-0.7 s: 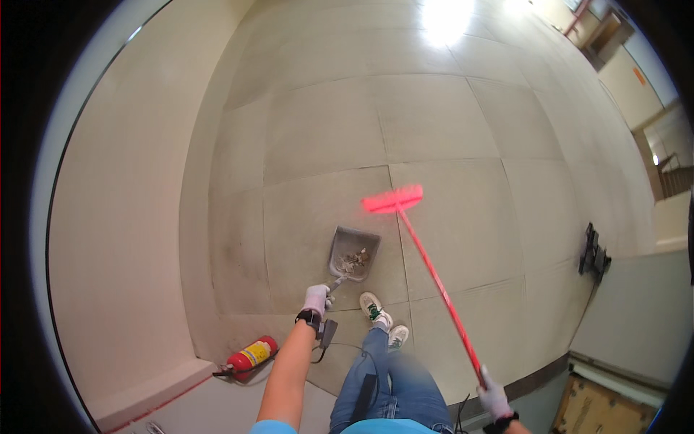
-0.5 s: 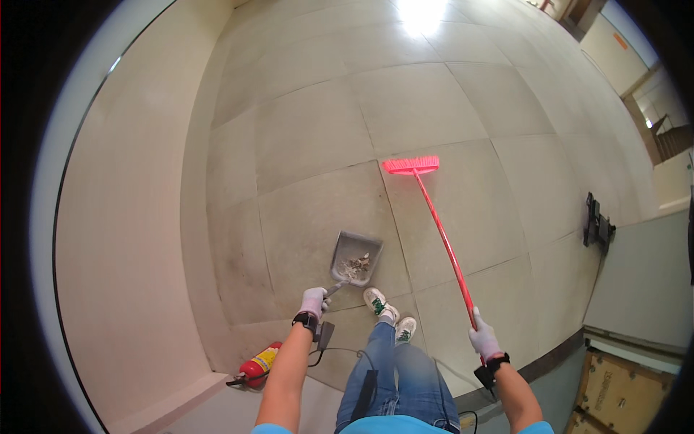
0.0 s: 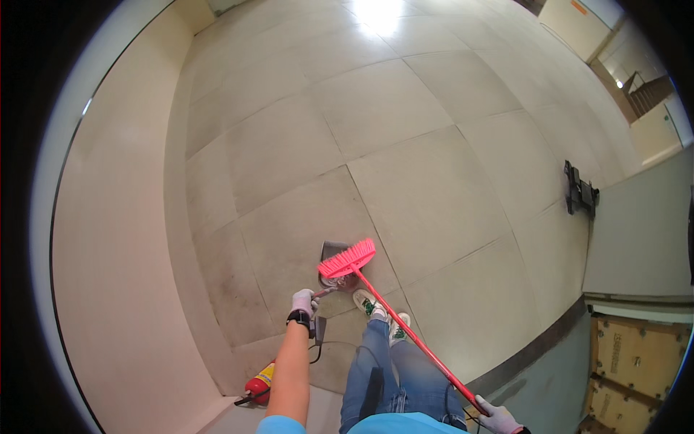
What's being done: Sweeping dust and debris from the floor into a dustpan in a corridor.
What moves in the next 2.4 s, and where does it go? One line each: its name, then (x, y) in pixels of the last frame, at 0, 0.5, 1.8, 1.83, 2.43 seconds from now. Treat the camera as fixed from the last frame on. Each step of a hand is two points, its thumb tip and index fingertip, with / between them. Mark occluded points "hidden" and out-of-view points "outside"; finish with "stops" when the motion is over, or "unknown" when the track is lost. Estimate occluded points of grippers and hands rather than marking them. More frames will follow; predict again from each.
red broom with pink bristles: (382, 302) (467, 268) (438, 308) (439, 303) (346, 209)
gray long-handled dustpan: (335, 267) (346, 221) (312, 107) (313, 102) (351, 72)
left hand: (311, 290)/(313, 291) (302, 276)/(301, 280) (259, 103)/(259, 107) (261, 95)/(260, 98) (332, 45)/(329, 46)
right hand: (482, 414)/(482, 394) (468, 401)/(480, 383) (369, 287)/(371, 289) (373, 279)/(373, 279) (262, 162)/(264, 176)

